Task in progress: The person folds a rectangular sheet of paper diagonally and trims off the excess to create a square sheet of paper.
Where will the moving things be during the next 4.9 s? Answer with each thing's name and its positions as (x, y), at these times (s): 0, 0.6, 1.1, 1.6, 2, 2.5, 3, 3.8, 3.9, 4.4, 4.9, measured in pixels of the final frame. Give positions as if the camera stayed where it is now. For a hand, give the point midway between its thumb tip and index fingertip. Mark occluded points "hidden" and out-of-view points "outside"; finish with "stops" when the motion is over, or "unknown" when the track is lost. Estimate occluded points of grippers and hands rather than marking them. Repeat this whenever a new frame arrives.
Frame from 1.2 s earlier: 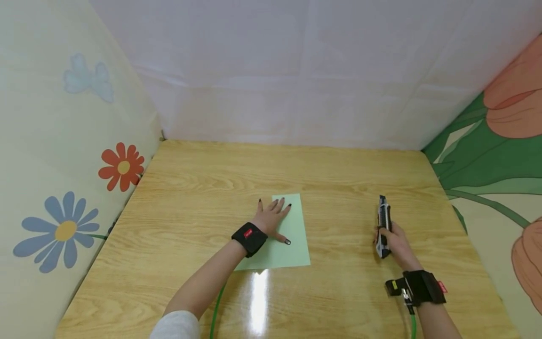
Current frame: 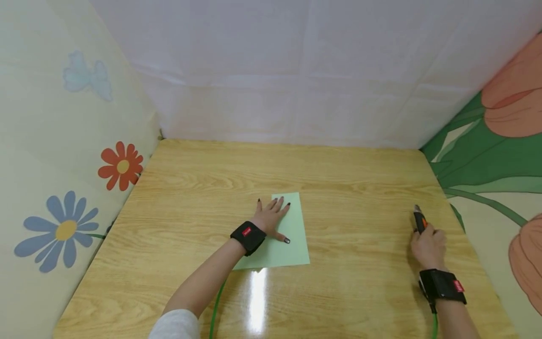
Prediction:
black and orange utility knife: (423, 230) (429, 239) (431, 244) stops
narrow green paper strip: (288, 220) (288, 220) (288, 220) (288, 220) (288, 220) (288, 220) (288, 220) (288, 239) (287, 241) (291, 270) (358, 234)
right hand: (420, 232) (424, 236) (390, 220) (285, 248) (282, 249) (282, 250) (287, 251) (282, 273) (283, 273) (293, 268) (355, 234)

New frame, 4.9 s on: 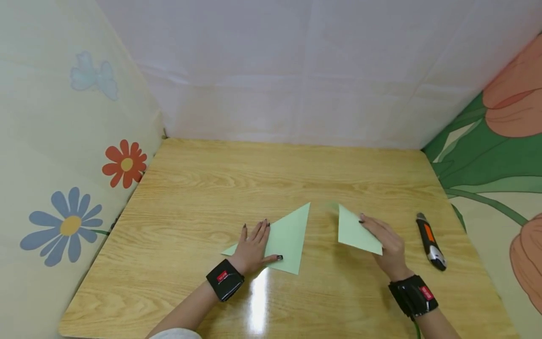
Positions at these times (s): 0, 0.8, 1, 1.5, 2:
narrow green paper strip: (357, 232) (341, 242) stops
right hand: (354, 232) (346, 254) (339, 250) (296, 259) unknown

